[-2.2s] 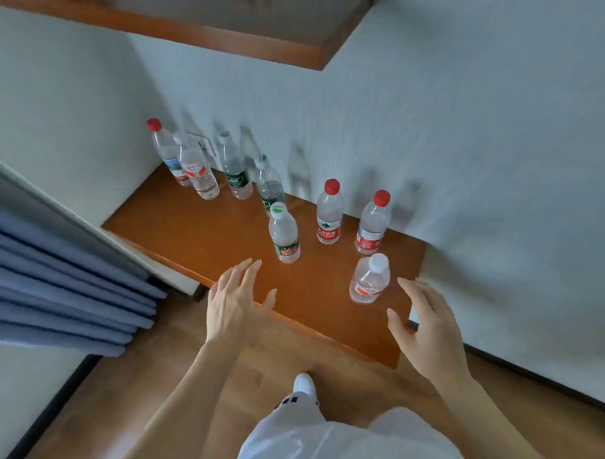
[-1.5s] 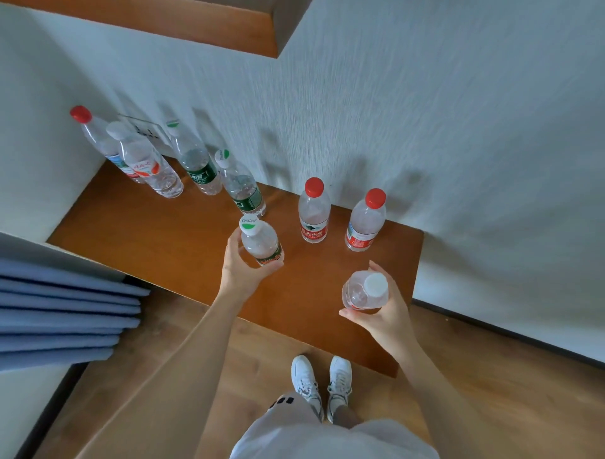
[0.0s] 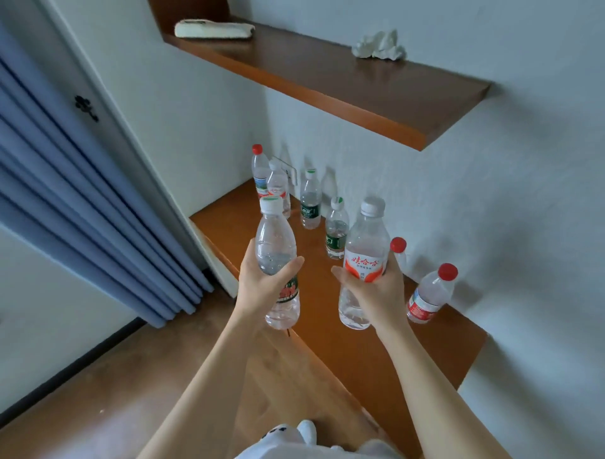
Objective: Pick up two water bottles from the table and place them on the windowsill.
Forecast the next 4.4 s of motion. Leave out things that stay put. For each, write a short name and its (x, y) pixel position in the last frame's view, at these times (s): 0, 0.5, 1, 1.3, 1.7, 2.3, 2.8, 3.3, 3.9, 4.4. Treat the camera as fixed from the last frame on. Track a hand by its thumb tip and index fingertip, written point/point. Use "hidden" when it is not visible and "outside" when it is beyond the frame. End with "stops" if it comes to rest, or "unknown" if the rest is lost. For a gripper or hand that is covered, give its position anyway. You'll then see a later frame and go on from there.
clear bottle with green and red label: (277, 265) (122, 406) outside outside outside outside outside outside hidden hidden
white-capped bottle with red and white label: (364, 264) (241, 312) (114, 384) outside outside outside outside outside outside outside
left hand: (304, 258)/(281, 237) (164, 365)/(128, 366) outside outside outside outside outside outside outside unknown
right hand: (335, 266)/(368, 242) (212, 339)/(233, 293) (79, 431)/(103, 372) outside outside outside outside outside outside outside

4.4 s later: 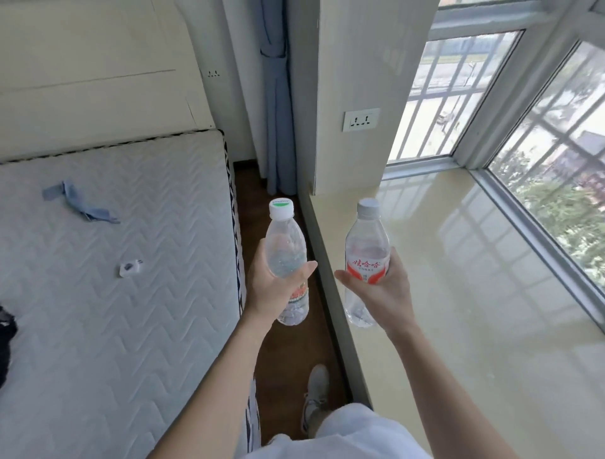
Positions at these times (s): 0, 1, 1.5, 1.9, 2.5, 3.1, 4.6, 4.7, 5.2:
clear bottle with green and red label: (287, 263) (371, 118) (402, 141) (403, 176) (403, 195) (400, 200) (409, 122) stops
white-capped bottle with red and white label: (366, 263) (417, 136) (433, 161) (430, 197) (425, 214) (419, 223) (419, 182) stops
left hand: (315, 263)/(287, 238) (384, 134)/(380, 118) (405, 154)/(408, 145) (403, 187)/(406, 178) (403, 207)/(408, 195) (396, 211)/(402, 200) (470, 133)/(491, 122) (479, 144)/(504, 134) (461, 237)/(505, 246)
right hand: (336, 275)/(362, 251) (394, 150)/(419, 149) (410, 170)/(434, 175) (412, 198)/(429, 210) (407, 214)/(427, 222) (402, 223)/(418, 231) (485, 150)/(513, 150) (495, 165)/(527, 169) (444, 274)/(476, 302)

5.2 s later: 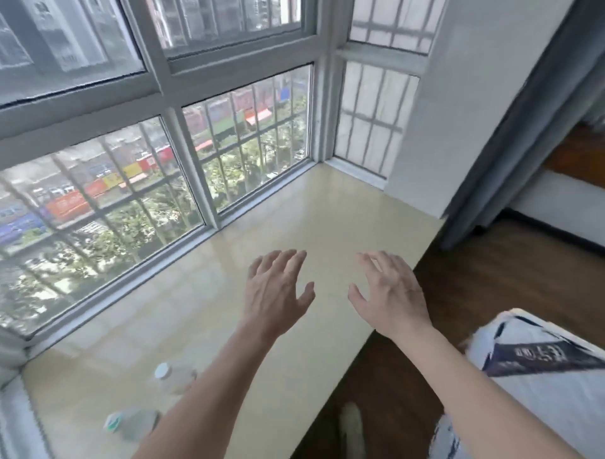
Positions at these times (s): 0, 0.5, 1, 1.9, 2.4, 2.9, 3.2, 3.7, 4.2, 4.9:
left hand: (312, 284)/(300, 254) (414, 280)/(405, 252) (504, 220)/(492, 203) (569, 154)/(562, 146) (602, 133)/(595, 130) outside outside outside outside outside
right hand: (354, 286)/(362, 261) (454, 293)/(462, 273) (529, 234)/(534, 219) (591, 172)/(599, 165) outside outside outside outside outside outside

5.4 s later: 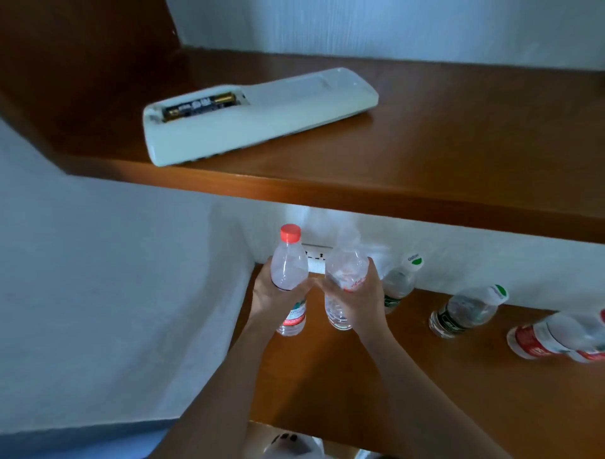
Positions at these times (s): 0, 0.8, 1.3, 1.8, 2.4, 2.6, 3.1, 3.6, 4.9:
red-capped bottle with blue and red label: (290, 280) (225, 382) outside hidden hidden hidden hidden hidden hidden
white-capped bottle with red and white label: (345, 279) (327, 321) outside hidden hidden hidden hidden hidden hidden
left hand: (312, 282)/(288, 259) (264, 362)/(224, 344) outside unknown
right hand: (314, 278)/(347, 258) (293, 328)/(313, 279) outside unknown

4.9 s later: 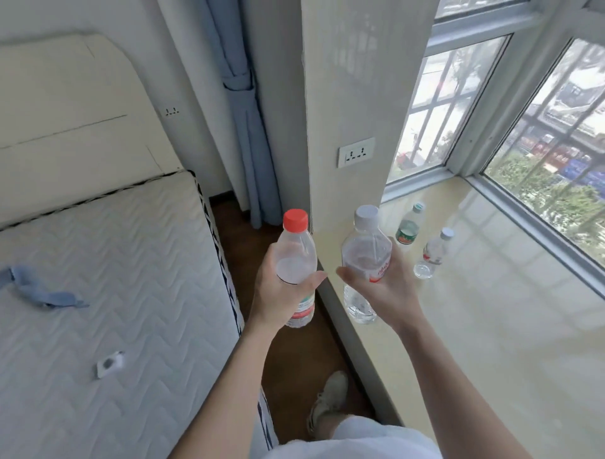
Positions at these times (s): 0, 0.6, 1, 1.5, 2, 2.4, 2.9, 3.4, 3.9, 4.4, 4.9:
red-capped bottle with blue and red label: (297, 269) (394, 184) (451, 220) (487, 259) (480, 282) (473, 290) (472, 292) (480, 287) stops
white-capped bottle with red and white label: (365, 264) (455, 208) (505, 258) (520, 308) (508, 317) (505, 326) (508, 330) (512, 322) stops
left hand: (323, 276)/(301, 247) (408, 208)/(400, 185) (453, 249)/(456, 228) (485, 287)/(492, 264) (476, 304)/(485, 282) (465, 310)/(467, 294) (462, 313)/(465, 292) (454, 311)/(458, 286) (563, 247)/(587, 213) outside outside
right hand: (340, 270)/(357, 248) (430, 204)/(454, 204) (478, 251)/(512, 261) (491, 302)/(519, 312) (485, 307)/(506, 319) (477, 318)/(499, 327) (479, 324)/(503, 330) (514, 358)/(536, 354) outside outside outside

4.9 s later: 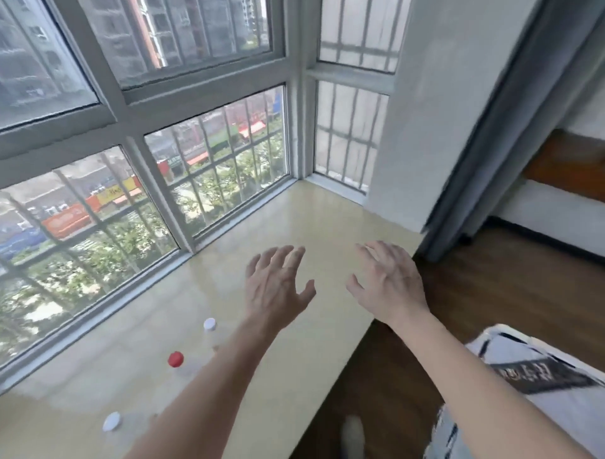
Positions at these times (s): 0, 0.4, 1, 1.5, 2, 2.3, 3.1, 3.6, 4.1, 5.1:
left hand: (312, 282)/(299, 250) (399, 289)/(392, 256) (476, 229)/(470, 208) (530, 189)/(522, 174) (567, 153)/(562, 144) (602, 144)/(602, 134) outside outside outside outside
right hand: (354, 278)/(361, 255) (449, 296)/(460, 276) (514, 239)/(521, 227) (556, 204)/(564, 193) (589, 164)/(599, 158) outside outside outside outside outside

